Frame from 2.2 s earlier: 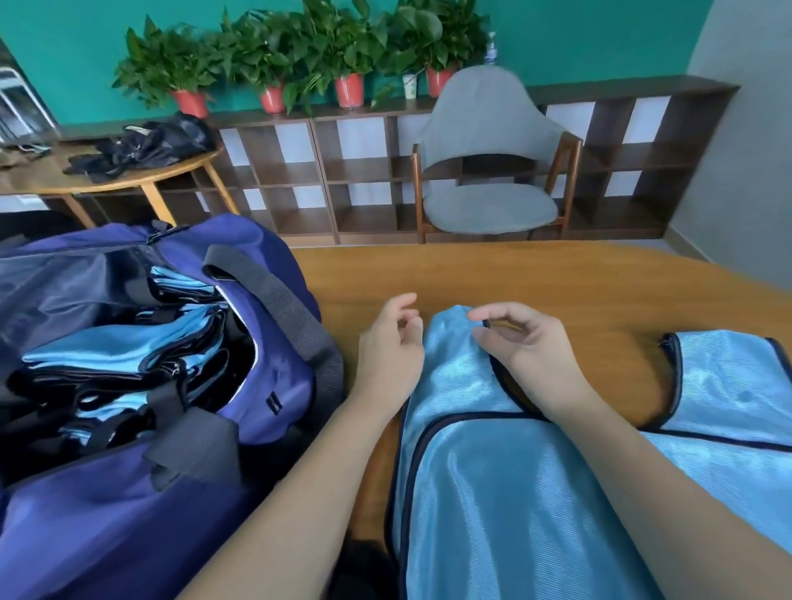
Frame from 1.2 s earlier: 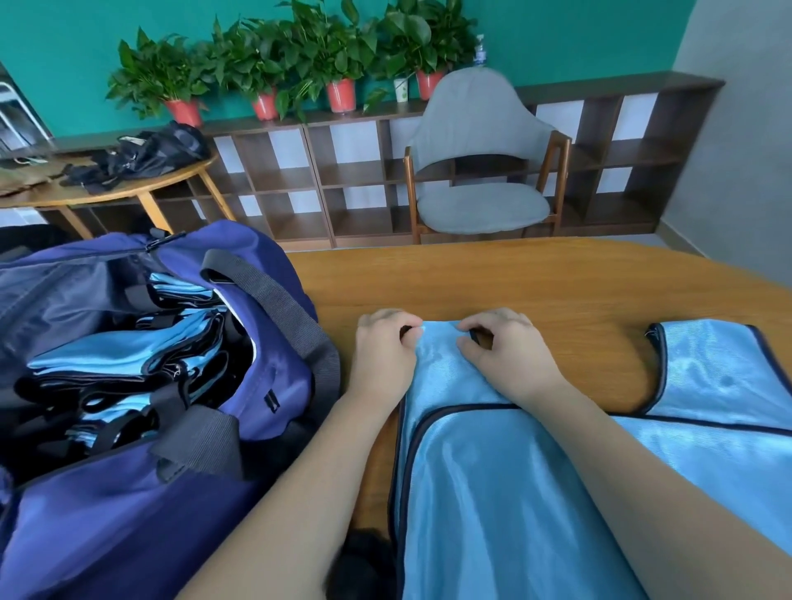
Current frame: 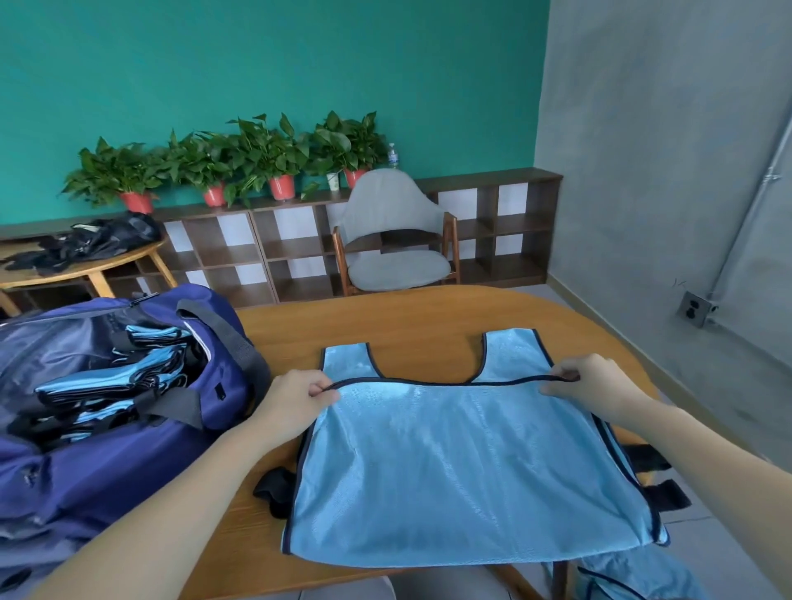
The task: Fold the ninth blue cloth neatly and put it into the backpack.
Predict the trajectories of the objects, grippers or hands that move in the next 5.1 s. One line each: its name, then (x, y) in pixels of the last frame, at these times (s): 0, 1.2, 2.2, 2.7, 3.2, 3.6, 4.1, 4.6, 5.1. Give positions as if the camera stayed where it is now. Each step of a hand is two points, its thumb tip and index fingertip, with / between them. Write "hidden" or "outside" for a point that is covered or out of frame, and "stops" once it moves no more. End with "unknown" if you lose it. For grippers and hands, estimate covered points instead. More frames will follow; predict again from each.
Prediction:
light blue vest with black trim: (468, 460) (452, 413) (440, 411) (429, 396) (438, 405) (435, 417) (429, 408) (429, 417) (431, 415)
left hand: (337, 394)/(333, 402) (343, 338)/(331, 323) (385, 348)/(379, 323) (391, 371)/(378, 348) (392, 483)/(389, 454) (380, 504)/(376, 460) (416, 470)/(428, 450) (415, 467)/(428, 446) (374, 484)/(377, 466)
right hand: (539, 388)/(549, 393) (519, 320)/(533, 310) (477, 387)/(482, 369) (464, 417)/(476, 387) (515, 482)/(517, 478) (488, 518)/(486, 490) (413, 542)/(429, 507) outside/(427, 570) (500, 510)/(498, 465)

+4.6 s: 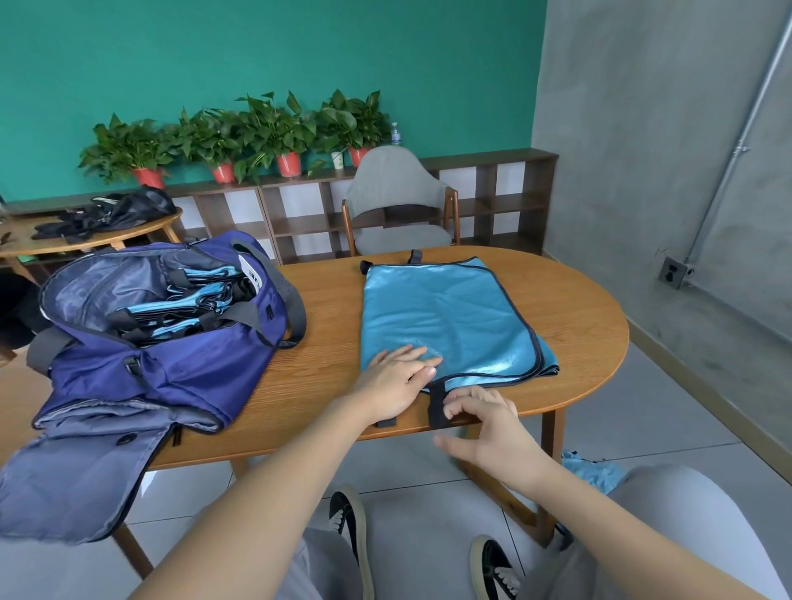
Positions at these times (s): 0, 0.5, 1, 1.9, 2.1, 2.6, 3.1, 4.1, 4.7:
light blue vest with black trim: (443, 322) (444, 322) (453, 344) (449, 356) (442, 352) (446, 360) (437, 355) (431, 357) (441, 347)
left hand: (431, 364)/(440, 355) (400, 374)/(400, 365) (390, 439)/(381, 408) (367, 307)/(364, 309) (372, 309)/(372, 307) (370, 320)/(367, 309) (352, 330)/(354, 319) (382, 319)/(384, 307) (387, 323)/(390, 313)
right hand: (435, 442)/(444, 422) (498, 382)/(496, 362) (539, 420)/(533, 397) (506, 298)/(514, 309) (487, 303)/(492, 310) (481, 311)/(485, 309) (435, 326)/(445, 332) (412, 337)/(404, 316) (419, 335)/(418, 317)

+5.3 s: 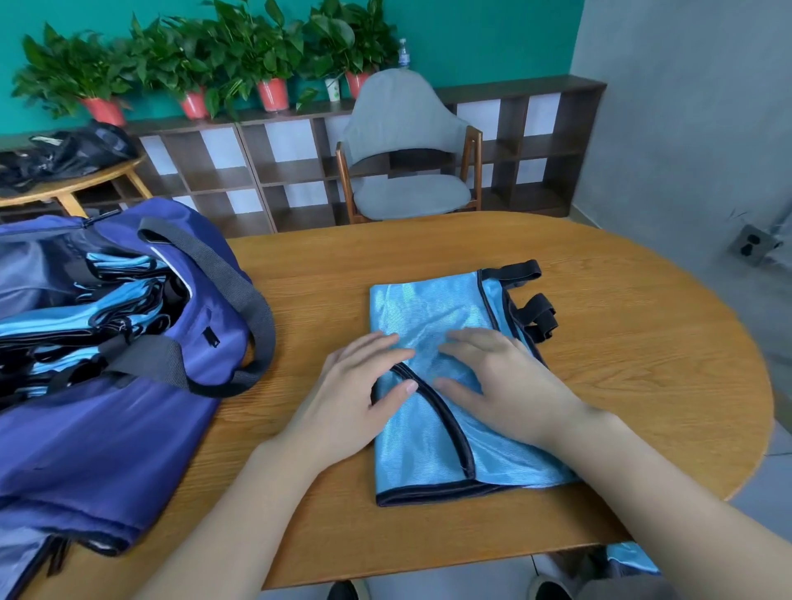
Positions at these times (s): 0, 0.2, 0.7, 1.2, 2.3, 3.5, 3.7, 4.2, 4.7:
light blue vest with black trim: (455, 384) (457, 381) (459, 388) (479, 423) (518, 470) (484, 392) (478, 386) (460, 354) (459, 350)
left hand: (412, 381)/(412, 348) (417, 390)/(418, 352) (428, 478)/(426, 457) (442, 573)/(420, 522) (405, 463)/(400, 444) (399, 356)/(410, 345) (397, 356)/(404, 355) (392, 367)/(378, 382) (449, 410)/(443, 378)
right hand: (433, 379)/(436, 341) (475, 417)/(470, 390) (545, 478)/(526, 433) (581, 590)/(545, 480) (619, 448)/(616, 449) (506, 343)/(519, 353) (529, 319)/(537, 302) (481, 365)/(491, 340) (482, 417)/(484, 363)

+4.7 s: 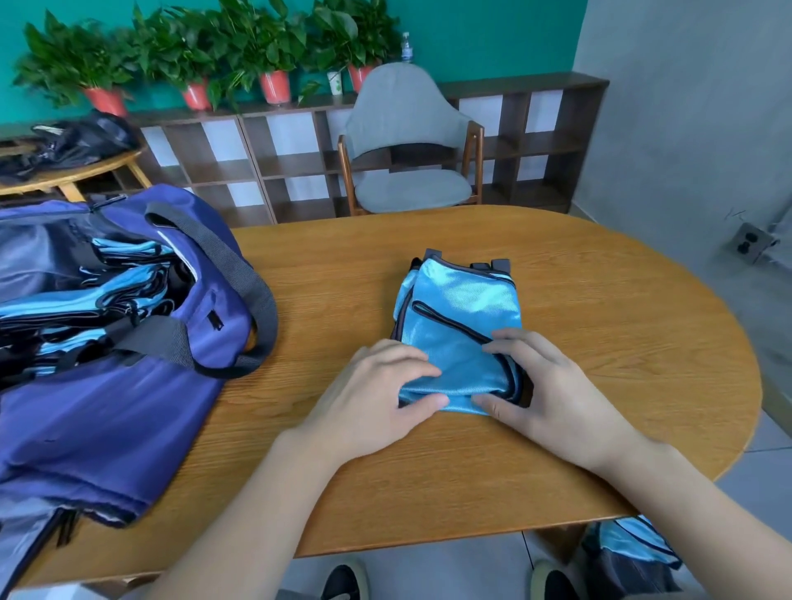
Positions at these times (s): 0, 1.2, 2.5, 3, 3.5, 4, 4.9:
light blue vest with black trim: (458, 336) (458, 335) (469, 374) (468, 379) (465, 380) (466, 381) (421, 387)
left hand: (447, 393)/(442, 364) (458, 413)/(448, 355) (411, 346)/(406, 304) (405, 361)/(433, 365) (452, 389)/(447, 381) (458, 405)/(456, 373) (387, 365)/(400, 346)
right hand: (479, 401)/(482, 349) (491, 379)/(494, 377) (511, 336)/(540, 366) (501, 339)/(535, 352) (473, 360)/(508, 340) (475, 372)/(491, 366) (445, 371)/(436, 360)

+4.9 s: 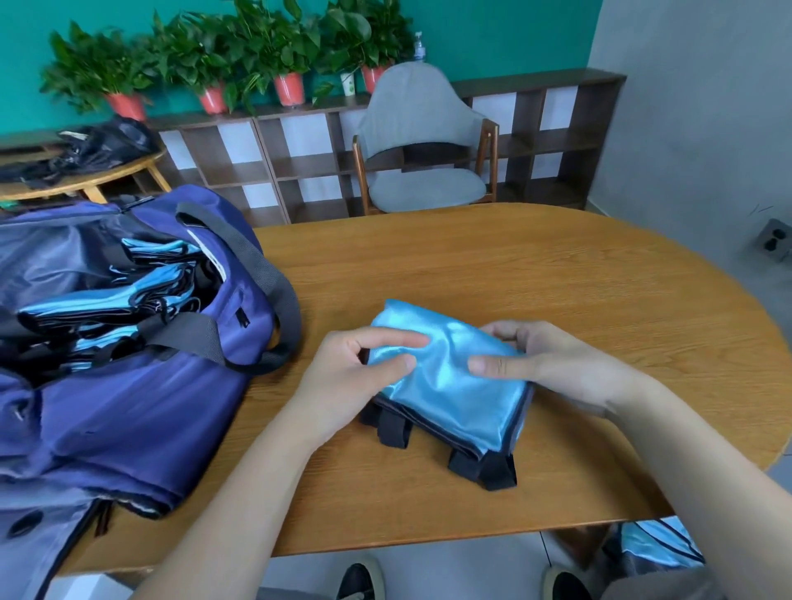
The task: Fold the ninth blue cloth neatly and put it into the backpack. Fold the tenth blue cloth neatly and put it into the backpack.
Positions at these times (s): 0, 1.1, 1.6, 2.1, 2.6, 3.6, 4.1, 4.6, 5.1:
light blue vest with black trim: (448, 384) (424, 340) (343, 347) (10, 242) (114, 295) (139, 274) (139, 274) (139, 274) hidden
left hand: (412, 361)/(425, 342) (402, 345)/(412, 332) (330, 385)/(313, 336) outside (86, 306)/(104, 320) (21, 249)/outside (130, 234)/(97, 183) (647, 327)/(619, 270) outside
right hand: (472, 368)/(461, 357) (466, 349)/(451, 333) (389, 342)/(381, 305) (85, 237)/(76, 211) (137, 294)/(138, 295) (110, 236)/(169, 205) (214, 267)/(233, 224) (672, 364)/(666, 326) outside

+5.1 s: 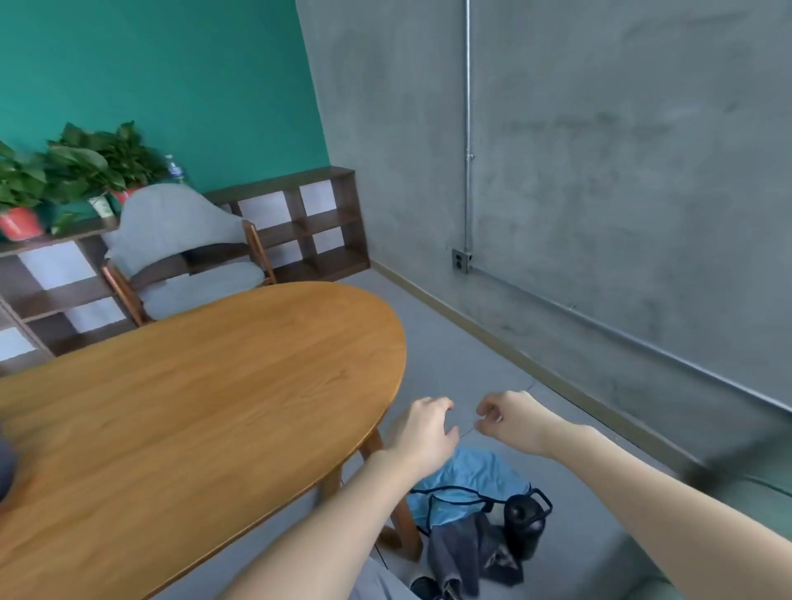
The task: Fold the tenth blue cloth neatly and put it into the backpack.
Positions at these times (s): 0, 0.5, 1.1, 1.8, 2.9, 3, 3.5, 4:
light blue vest with black trim: (468, 485) (468, 485) (469, 510) (458, 505) (477, 265) (447, 213) (208, 125) (165, 312)
left hand: (458, 422)/(451, 401) (447, 477)/(441, 463) (440, 492)/(436, 484) (438, 480)/(432, 465) (408, 79)/(399, 98) outside outside outside
right hand: (476, 424)/(481, 417) (476, 480)/(477, 482) (475, 499)/(464, 491) (485, 474)/(472, 464) (437, 18)/(405, 3) outside outside (38, 75)/(50, 64)

